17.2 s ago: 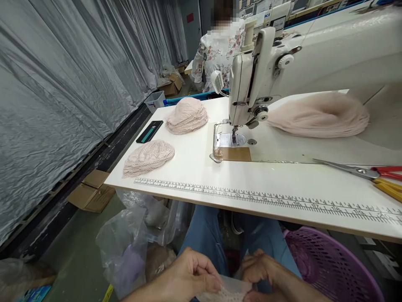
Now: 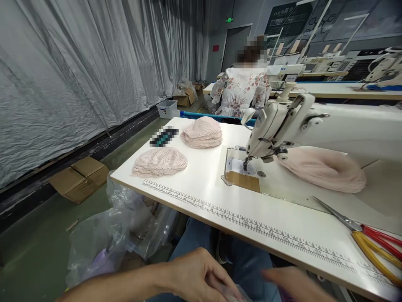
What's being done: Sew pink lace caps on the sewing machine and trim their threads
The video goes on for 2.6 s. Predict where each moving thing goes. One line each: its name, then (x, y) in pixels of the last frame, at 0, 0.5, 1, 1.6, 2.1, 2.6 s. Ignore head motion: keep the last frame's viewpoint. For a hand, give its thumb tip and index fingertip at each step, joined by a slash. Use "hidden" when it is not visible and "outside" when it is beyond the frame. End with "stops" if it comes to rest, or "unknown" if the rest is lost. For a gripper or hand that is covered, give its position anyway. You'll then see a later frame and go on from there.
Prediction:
pink lace cap: (234, 294) (189, 188) (202, 132) (196, 129) stops
left hand: outside/(239, 300) (173, 214)/(181, 201) (193, 121)/(192, 121) (175, 164)/(177, 164) (176, 159)/(178, 156) (176, 163)/(174, 163)

